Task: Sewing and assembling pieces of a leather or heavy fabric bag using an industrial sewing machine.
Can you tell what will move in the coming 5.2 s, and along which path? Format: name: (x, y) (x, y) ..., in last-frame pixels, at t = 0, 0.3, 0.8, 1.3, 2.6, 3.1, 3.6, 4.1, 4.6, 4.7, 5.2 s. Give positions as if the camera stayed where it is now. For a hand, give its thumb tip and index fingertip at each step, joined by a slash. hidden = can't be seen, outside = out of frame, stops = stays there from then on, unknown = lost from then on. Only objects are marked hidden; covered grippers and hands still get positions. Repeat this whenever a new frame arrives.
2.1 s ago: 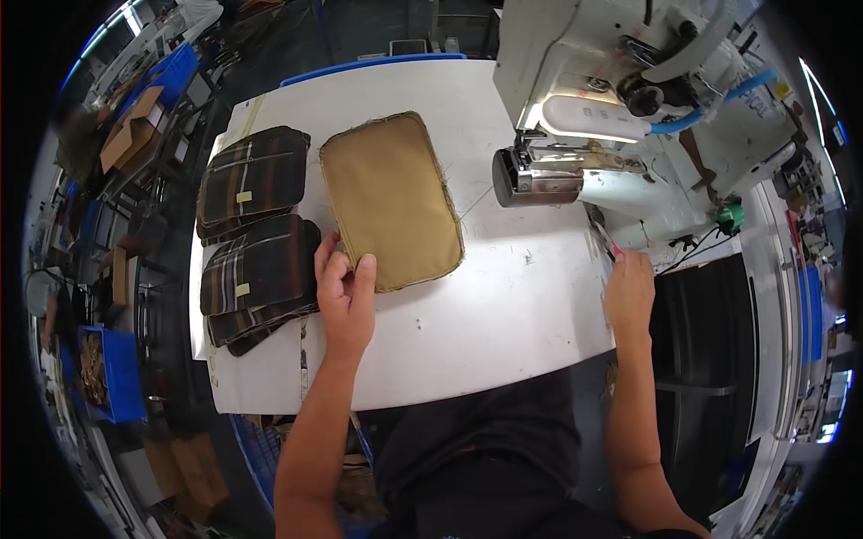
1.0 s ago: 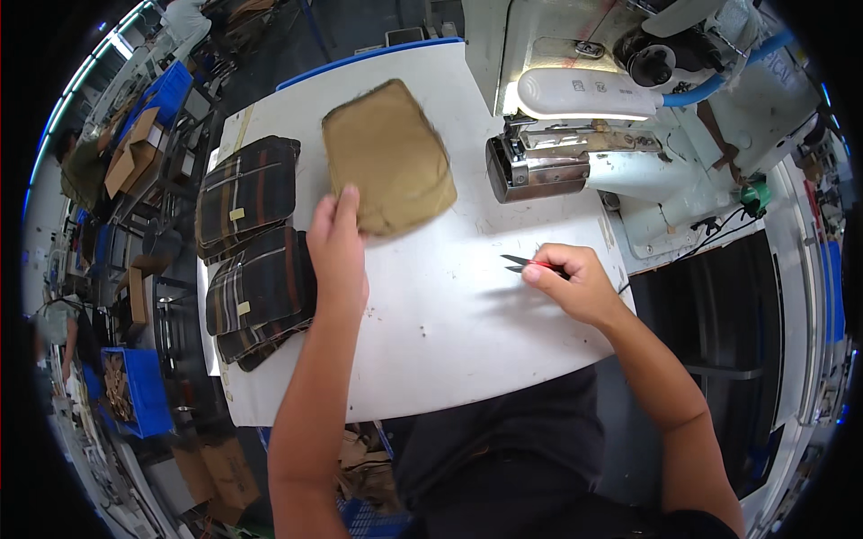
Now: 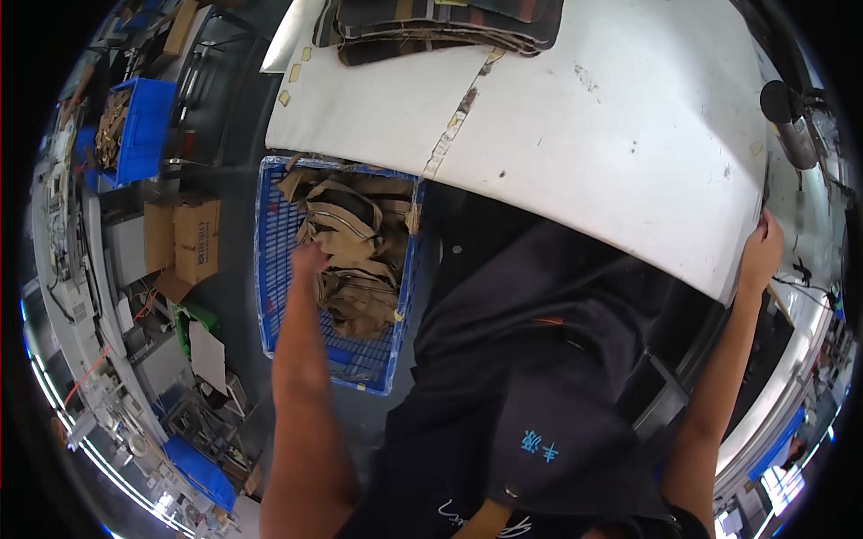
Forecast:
tan zippered bag body with plaid lining: (343, 220) (359, 207) (295, 223) (525, 166) (639, 153) (681, 191) (627, 170) (694, 180) stops
tan panel with plaid backing: outside outside outside outside outside outside (604, 54) (717, 321) (724, 335) (713, 323) (665, 256)
left hand: (318, 235)/(320, 242) (387, 216)/(384, 228) (312, 242)/(314, 241) (418, 88)/(471, 44) outside unknown
right hand: (765, 223)/(768, 211) (776, 252)/(787, 237) (729, 227)/(738, 186) outside (715, 162)/(705, 182) (718, 187)/(757, 154) (707, 185)/(704, 183) (722, 303)/(756, 260) (725, 335)/(770, 303) (695, 343)/(748, 278) (690, 280)/(689, 256)

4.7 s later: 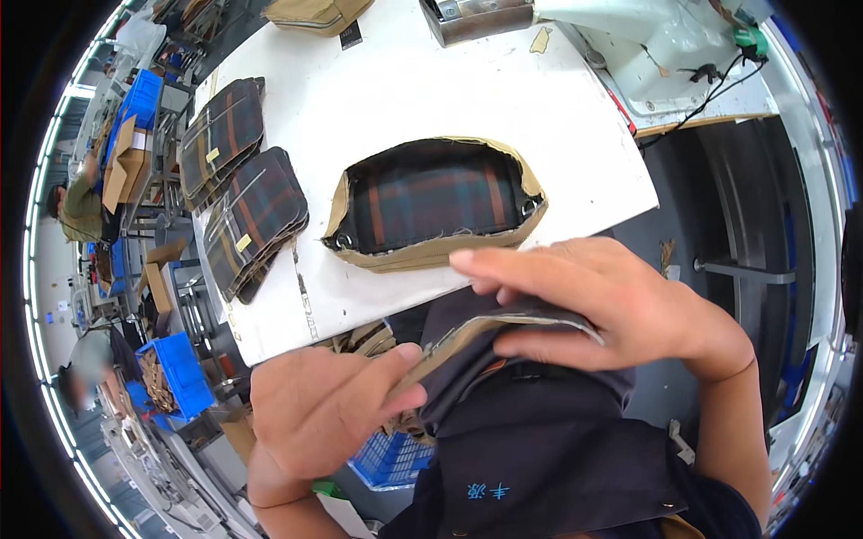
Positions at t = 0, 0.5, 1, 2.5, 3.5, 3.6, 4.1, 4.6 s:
tan zippered bag body with plaid lining: (434, 203) (434, 203) (550, 254) (545, 256) (532, 247) (536, 244) (540, 236) (547, 229)
tan panel with plaid backing: (479, 330) (428, 299) (434, 242) (439, 236) (443, 232) (446, 231) stops
left hand: (410, 371)/(408, 345) (374, 284)/(377, 263) (388, 191)/(392, 186) (404, 177)/(408, 176) (391, 172)/(394, 173) (394, 170)/(396, 172) (396, 168)/(398, 173) (400, 170)/(403, 172)
right hand: (510, 344)/(465, 265) (490, 283)/(476, 265) (459, 178)/(464, 174) (470, 180)/(484, 173) (512, 169)/(522, 171) (512, 167)/(522, 165) (502, 163)/(516, 156) (500, 160)/(511, 152)

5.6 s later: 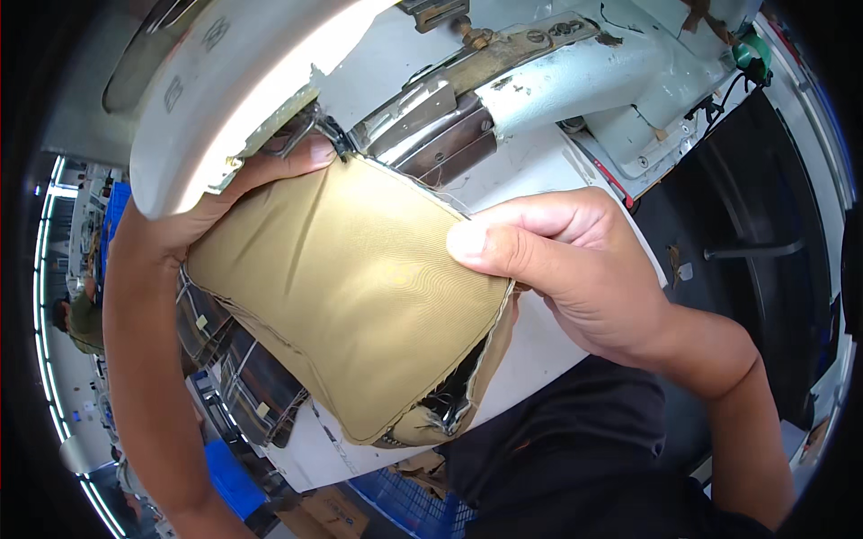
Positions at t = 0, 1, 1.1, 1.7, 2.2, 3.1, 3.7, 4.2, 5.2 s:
tan zippered bag body with plaid lining: (465, 391) (398, 311) (392, 310) (336, 298) (378, 341) (339, 292) (406, 291) (403, 292) (395, 344)
tan panel with plaid backing: (357, 290) (310, 177) (308, 169) (274, 148) (256, 204) (289, 177) (230, 246) (286, 239) (325, 211)
left hand: (316, 137)/(298, 103) (356, 274)/(359, 206) (351, 258)/(351, 192) (278, 192)/(262, 186) (332, 270)/(353, 231) (308, 231)/(353, 191) (363, 205)/(363, 178) (367, 259)/(362, 227) (327, 251)/(314, 212)
right hand: (466, 248)/(442, 252) (404, 207)/(386, 237) (404, 202)/(387, 236) (359, 224)/(381, 178) (455, 283)/(399, 252) (394, 226)/(375, 219) (407, 229)/(388, 225) (412, 220)/(428, 234) (450, 296)/(403, 269)

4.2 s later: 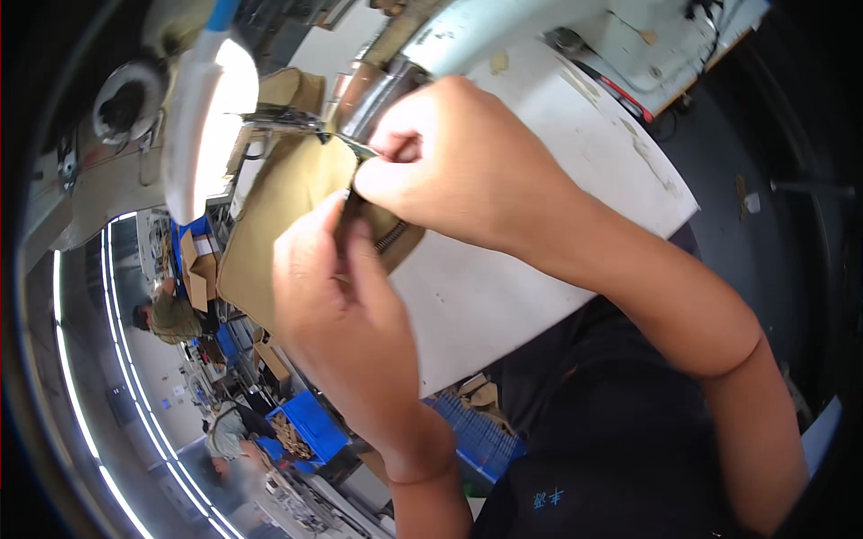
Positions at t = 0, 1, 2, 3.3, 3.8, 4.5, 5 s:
tan zippered bag body with plaid lining: (386, 232) (385, 276) (416, 238) (371, 217) (363, 218) (374, 251) (375, 244)
tan panel with plaid backing: (283, 209) (306, 182) (296, 225) (272, 181) (289, 160) (290, 143) (296, 151)
left hand: (347, 210)/(339, 186) (320, 210)/(310, 182) (389, 231)/(376, 197) (348, 189)/(336, 157) (329, 195)/(319, 169) (301, 192)/(328, 146) (293, 200)/(327, 153)
right hand: (385, 170)/(408, 178) (422, 230)/(376, 213) (434, 231)/(391, 200) (382, 184)/(363, 155) (360, 169)/(358, 163) (415, 184)/(380, 170) (388, 186)/(381, 168)

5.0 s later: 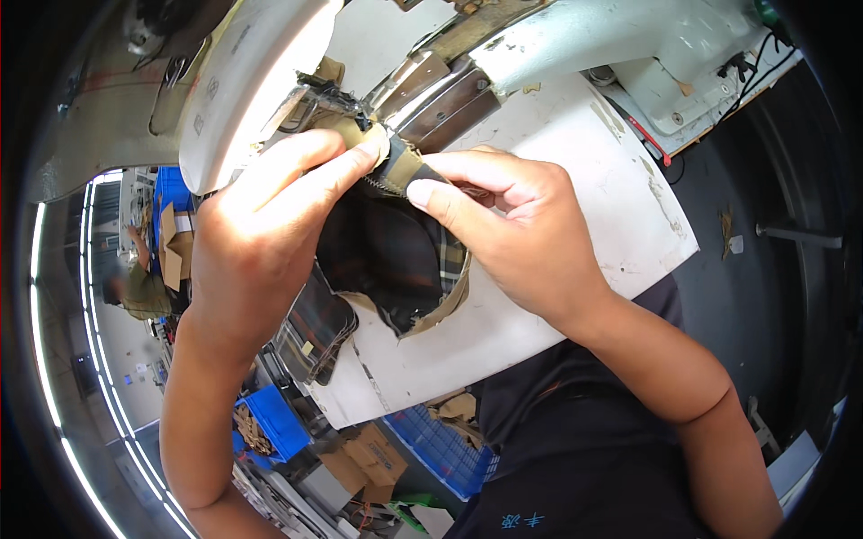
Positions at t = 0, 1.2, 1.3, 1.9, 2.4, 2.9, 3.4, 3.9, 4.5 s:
tan zippered bag body with plaid lining: (402, 249) (392, 287) (390, 280) (408, 288) (473, 301) (482, 285) (473, 272) (423, 216) (386, 222)
tan panel with plaid backing: (330, 135) (312, 114) (311, 118) (325, 119) (290, 199) (353, 211) (326, 209) (300, 177) (242, 166)
left hand: (317, 189)/(369, 144) (312, 186)/(353, 141) (313, 185)/(347, 146) (362, 154)/(359, 145) (407, 177)/(377, 155) (452, 294)/(455, 251) (451, 253)/(444, 223) (393, 184)/(387, 168) (337, 170)/(328, 133)
right hand: (425, 190)/(416, 170) (381, 150)/(427, 177) (384, 162)/(431, 200) (390, 156)/(435, 192) (424, 202)/(433, 225) (488, 267)/(460, 237) (478, 235)/(445, 210) (417, 160)/(400, 155) (393, 166)/(431, 162)

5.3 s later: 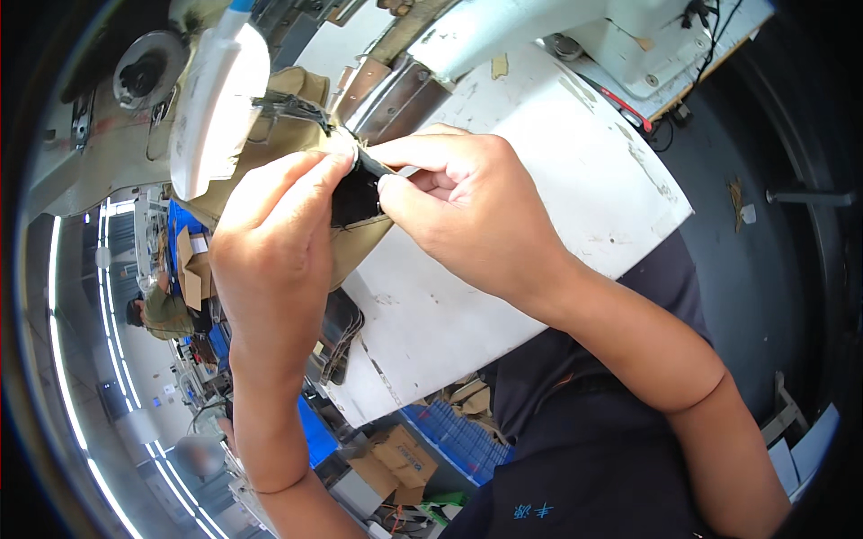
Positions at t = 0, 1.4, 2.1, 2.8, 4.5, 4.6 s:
tan zippered bag body with plaid lining: (356, 226) (344, 208) (328, 239) (336, 228) (354, 255) (348, 263)
tan panel with plaid backing: (263, 155) (238, 178) (259, 168) (238, 163) (250, 158) (238, 171)
left hand: (324, 186)/(342, 155) (288, 199)/(313, 143) (299, 192)/(328, 158) (305, 188)/(335, 144) (321, 171)/(326, 149) (317, 178)/(323, 156)
right hand: (388, 175)/(382, 178) (368, 156)/(390, 180) (357, 169)/(393, 188) (375, 174)/(384, 181) (375, 188)/(394, 182) (383, 203)/(400, 201)

